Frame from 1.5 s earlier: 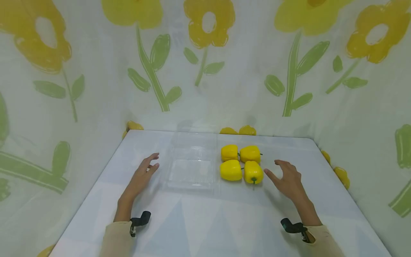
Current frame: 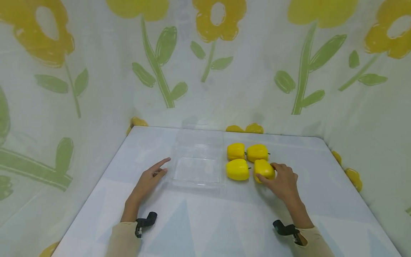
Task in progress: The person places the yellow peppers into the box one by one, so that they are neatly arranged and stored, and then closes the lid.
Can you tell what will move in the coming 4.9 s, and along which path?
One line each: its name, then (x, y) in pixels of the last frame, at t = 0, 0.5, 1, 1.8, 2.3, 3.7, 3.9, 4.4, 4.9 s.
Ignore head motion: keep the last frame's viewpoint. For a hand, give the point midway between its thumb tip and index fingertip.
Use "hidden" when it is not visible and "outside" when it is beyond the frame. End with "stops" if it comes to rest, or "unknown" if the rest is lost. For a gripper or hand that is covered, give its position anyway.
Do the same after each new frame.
yellow bell pepper: (264, 171) (269, 169) (264, 163) (247, 157) (233, 154) (199, 152) (195, 152) (190, 155) (187, 156)
right hand: (264, 171) (270, 169) (266, 165) (248, 160) (235, 157) (200, 153) (197, 154) (191, 155) (189, 156)

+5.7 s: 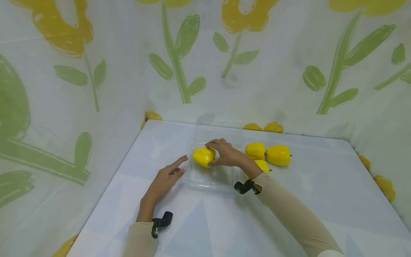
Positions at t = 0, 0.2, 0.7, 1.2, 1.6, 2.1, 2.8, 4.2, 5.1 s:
yellow bell pepper: (260, 168) (260, 168) (260, 168) (260, 168) (260, 168) (260, 168) (262, 171) (266, 164) (256, 157)
right hand: (205, 156) (207, 154) (222, 155) (240, 159) (250, 163) (257, 167) (259, 170) (265, 163) (255, 156)

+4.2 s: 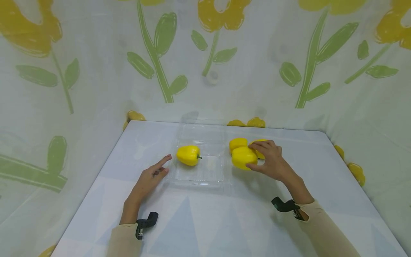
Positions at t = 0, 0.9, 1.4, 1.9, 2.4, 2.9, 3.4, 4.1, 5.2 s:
yellow bell pepper: (244, 158) (234, 152) (230, 151) (225, 151) (220, 152) (216, 152) (215, 153) (214, 154) (212, 158)
right hand: (247, 157) (236, 152) (233, 151) (227, 150) (222, 151) (218, 151) (217, 153) (215, 154) (214, 157)

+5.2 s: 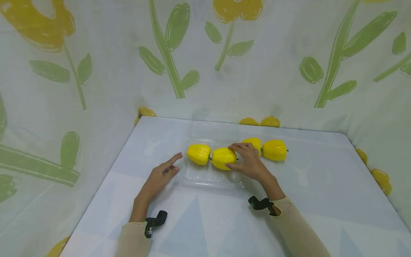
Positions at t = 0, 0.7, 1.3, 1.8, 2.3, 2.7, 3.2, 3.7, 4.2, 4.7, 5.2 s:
yellow bell pepper: (274, 150) (274, 150) (274, 150) (274, 150) (274, 150) (274, 150) (277, 148) (278, 149) (282, 151) stops
right hand: (226, 158) (227, 159) (241, 151) (256, 150) (269, 149) (273, 148) (275, 148) (278, 149) (281, 150) stops

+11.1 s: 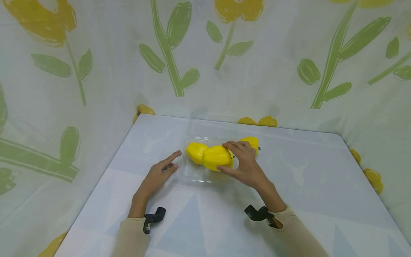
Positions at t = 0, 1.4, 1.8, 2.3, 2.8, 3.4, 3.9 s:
yellow bell pepper: (218, 158) (198, 164) (197, 166) (197, 166) stops
right hand: (218, 158) (199, 163) (199, 165) (197, 166) (197, 165) (196, 169) (199, 166)

